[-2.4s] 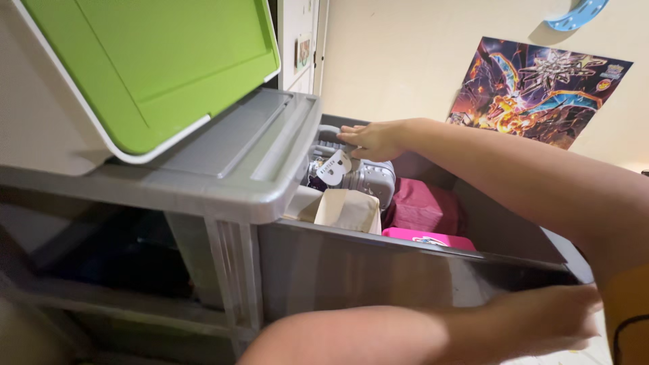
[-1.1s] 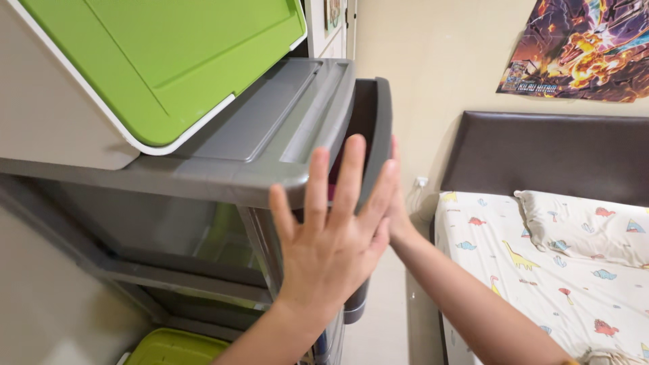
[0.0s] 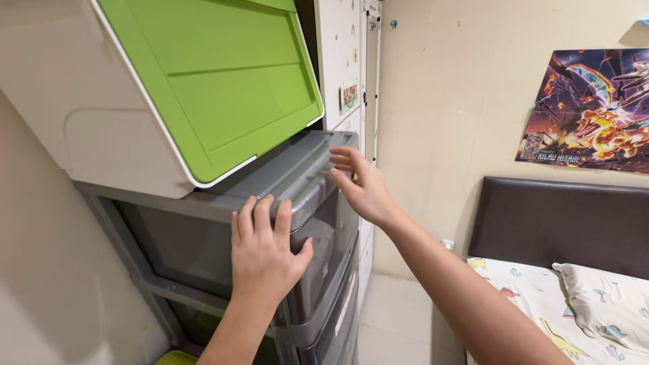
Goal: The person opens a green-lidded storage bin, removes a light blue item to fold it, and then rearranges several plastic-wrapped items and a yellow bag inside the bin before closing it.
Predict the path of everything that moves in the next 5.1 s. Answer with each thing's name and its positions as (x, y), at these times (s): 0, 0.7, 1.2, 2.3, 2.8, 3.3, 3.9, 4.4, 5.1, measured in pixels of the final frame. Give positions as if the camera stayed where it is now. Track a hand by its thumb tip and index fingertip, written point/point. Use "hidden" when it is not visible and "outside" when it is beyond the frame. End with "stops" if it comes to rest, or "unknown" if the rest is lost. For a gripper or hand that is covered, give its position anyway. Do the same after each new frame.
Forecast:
green bin lid: (223, 81) (223, 81) (223, 81) (292, 85) (322, 38) outside (214, 1) (245, 6) outside
left hand: (306, 241)/(285, 203) (297, 240)/(269, 208) (225, 157)/(225, 143) (299, 159)/(280, 140) (337, 86)/(312, 59) outside outside (238, 9)/outside (205, 26)/(231, 8)
right hand: (334, 170)/(334, 149) (310, 171)/(309, 167) (279, 96)/(279, 113) (330, 120)/(325, 98) (362, 50)/(362, 55) (321, 1)/outside (283, 24)/outside (306, 57)/(304, 24) (280, 90)/(257, 63)

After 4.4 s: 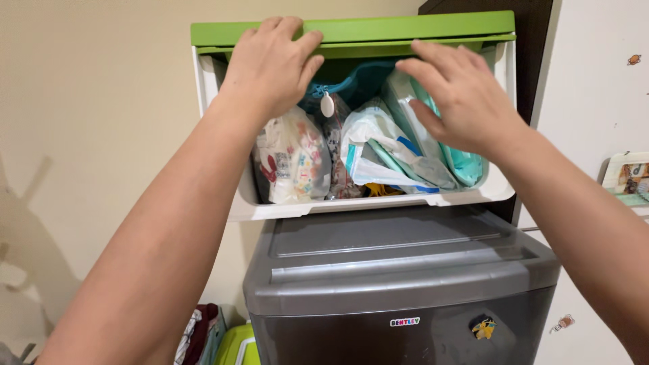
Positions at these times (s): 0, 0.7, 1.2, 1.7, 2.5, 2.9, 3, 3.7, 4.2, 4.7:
green bin lid: (355, 49) (330, 28) stops
teal zipper pouch: (350, 86) (330, 67) (310, 57) (314, 60) (319, 69) (305, 74) (304, 76) (431, 79) (367, 94) (257, 125)
white and blue plastic package: (385, 152) (369, 146) (353, 113) (349, 143) (349, 143) (346, 147) (340, 146) (282, 140) stops
clear bag of pastel printed cloth: (294, 157) (294, 157) (294, 157) (294, 157) (294, 157) (294, 157) (294, 157) (274, 130) (281, 110) (290, 107)
left hand: (317, 60)/(316, 37) (271, 82)/(300, 62) (258, 64)/(275, 46) (259, 61)/(276, 43) (264, 80)/(262, 77) (329, 158)/(345, 129) (326, 157)/(342, 130) (273, 147)/(241, 106) (293, 142)/(234, 101) (303, 184)/(302, 145)
right hand: (414, 102)/(405, 62) (387, 136)/(371, 104) (305, 159)/(300, 106) (305, 97)/(313, 77) (333, 86)/(339, 45) (324, 107)/(321, 60) (324, 109)/(325, 57) (414, 45)/(419, 39) (362, 67)/(376, 81) (237, 106)/(266, 97)

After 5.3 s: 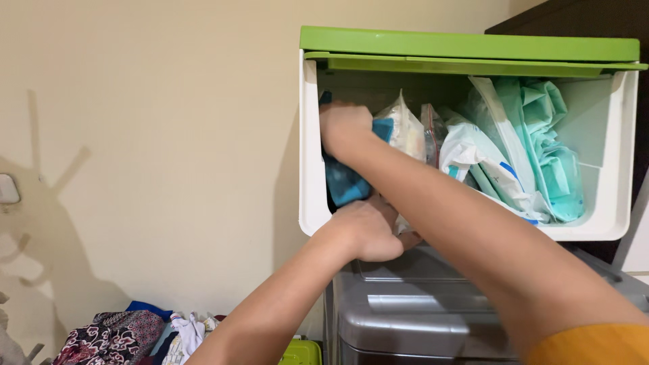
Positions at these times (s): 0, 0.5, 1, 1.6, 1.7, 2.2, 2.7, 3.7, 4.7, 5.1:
teal zipper pouch: (347, 167) (343, 177) (345, 170) (391, 156) stops
white and blue plastic package: (482, 167) (482, 167) (482, 167) (522, 169) (529, 169) (534, 144) (534, 144) (534, 144) (542, 171) (495, 182)
folded yellow bag: (476, 211) (476, 211) (476, 211) (476, 211) (476, 211) (499, 204) (495, 193) (489, 191) (540, 216) (540, 216)
clear bag of pastel printed cloth: (403, 134) (397, 136) (399, 138) (400, 165) (400, 167) (391, 153) (386, 121) (385, 127) (413, 153) (413, 153)
zip bag of red patterned cloth: (433, 137) (433, 137) (433, 137) (433, 137) (433, 137) (437, 173) (437, 180) (440, 182) (454, 165) (454, 165)
left hand: (420, 242)/(405, 190) (424, 249)/(402, 191) (435, 246)/(423, 215) (401, 190)/(417, 140) (398, 194)/(411, 144) (444, 177)/(456, 145) (424, 179)/(426, 149) (418, 177)/(421, 144) (482, 160)/(518, 124) (468, 170)/(474, 168)
right hand: (330, 127)/(330, 122) (332, 160)/(331, 157) (330, 135)/(328, 127) (500, 156)/(486, 144) (524, 153)/(514, 144) (470, 173)/(465, 157) (463, 207)/(464, 166) (475, 168)/(456, 159) (562, 165)/(567, 162) (539, 186)/(553, 162)

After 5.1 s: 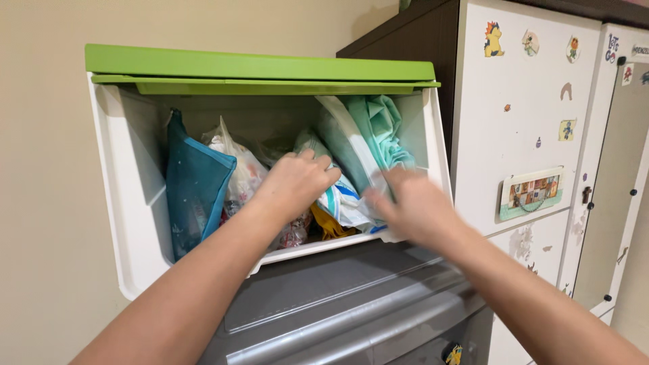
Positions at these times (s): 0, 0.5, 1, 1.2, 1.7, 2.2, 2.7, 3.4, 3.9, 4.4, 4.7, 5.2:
light blue folded sheet: (383, 132) (389, 134) (405, 175) (494, 185) (409, 185) (360, 325) stops
clear bag of navy and green clothes: (348, 142) (348, 142) (348, 142) (348, 142) (348, 142) (348, 142) (364, 149) (402, 155) (342, 163) (423, 169) (495, 172) (494, 160)
white and blue plastic package: (340, 193) (364, 199) (350, 198) (357, 196) (351, 194) (343, 193) (334, 189) (348, 199) (330, 198) (337, 197) (341, 195) hidden
left hand: (319, 183)/(323, 180) (341, 177)/(373, 148) (308, 199)/(339, 173) (304, 207)/(349, 164) (311, 109)/(359, 113) (350, 268)/(314, 260) (327, 214)/(339, 196) (334, 205)/(336, 203) (334, 204)/(343, 180) (316, 197)/(321, 183) (310, 204)/(327, 180) (379, 215)/(367, 174)
right hand: (374, 191)/(384, 168) (376, 148)/(412, 98) (401, 159)/(402, 123) (512, 182)/(517, 138) (460, 213)/(459, 175) (417, 220)/(398, 216) (364, 156)/(371, 160) (432, 134)/(432, 136) (368, 200)/(375, 167) (452, 171)/(453, 160) (563, 166)/(566, 149) (593, 141)/(599, 110)

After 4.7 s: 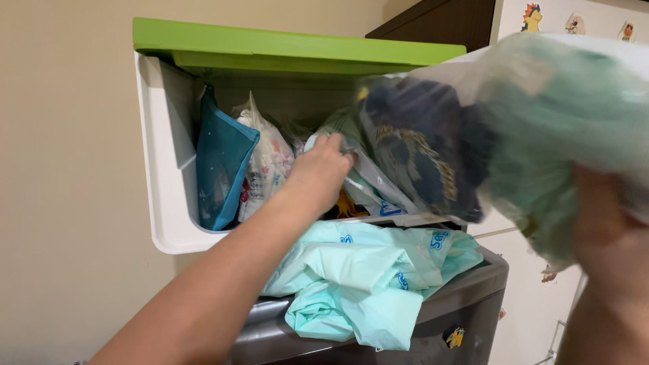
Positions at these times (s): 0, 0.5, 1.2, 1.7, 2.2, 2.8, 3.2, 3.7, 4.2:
clear bag of navy and green clothes: (497, 142) (495, 131) (325, 109) (221, 130) (358, 133) (499, 153) (505, 151) (534, 144) (529, 152)
white and blue plastic package: (360, 172) hidden hidden (354, 161) (367, 168) (382, 176) (392, 181) (380, 149) (358, 143)
left hand: (330, 179)/(348, 158) (393, 186)/(385, 151) (205, 56)/(180, 16) (171, 71)/(139, 48) (243, 31)/(184, 6) (427, 43)/(419, 35) unknown
right hand: (570, 150)/(576, 135) (603, 129)/(613, 100) (396, 167)/(401, 132) (369, 167)/(372, 117) (441, 129)/(437, 110) (533, 104)/(539, 62) (489, 97)/(501, 67) (540, 94)/(540, 75) (550, 103)/(541, 88)

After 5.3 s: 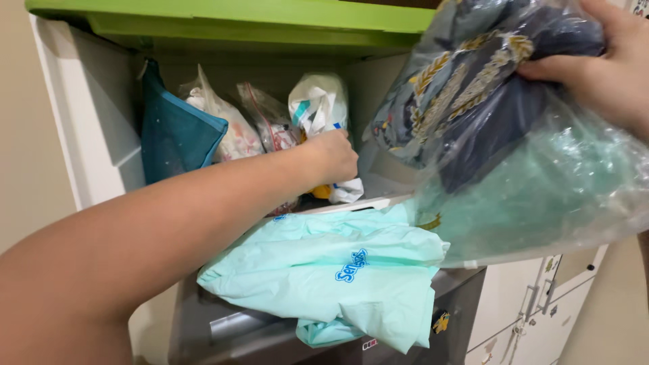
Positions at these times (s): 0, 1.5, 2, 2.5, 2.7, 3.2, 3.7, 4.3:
clear bag of navy and green clothes: (507, 137) (359, 117) (358, 115) (373, 138) (372, 138) (359, 125) (373, 122) (385, 82)
white and blue plastic package: (324, 127) (321, 133) (316, 121) (334, 153) (334, 153) (320, 137) (346, 133) (349, 127)
clear bag of pastel printed cloth: (228, 122) (228, 122) (228, 122) (228, 122) (228, 122) (228, 122) (228, 122) (184, 110)
zip bag of red patterned cloth: (272, 124) (272, 124) (272, 124) (272, 124) (272, 124) (272, 124) (272, 124) (260, 165)
left hand: (336, 176)/(335, 175) (343, 185)/(340, 187) (332, 186)/(338, 179) (366, 115)/(363, 115) (367, 126)/(364, 122) (315, 208)/(346, 172) (328, 141)/(328, 136) (288, 122)/(277, 115)
right hand: (524, 65)/(529, 20) (366, 161)/(377, 127) (371, 163)/(398, 168) (390, 155)/(408, 168) (387, 172)/(401, 183) (339, 128)/(378, 83) (368, 121)/(391, 78) (346, 140)/(345, 119)

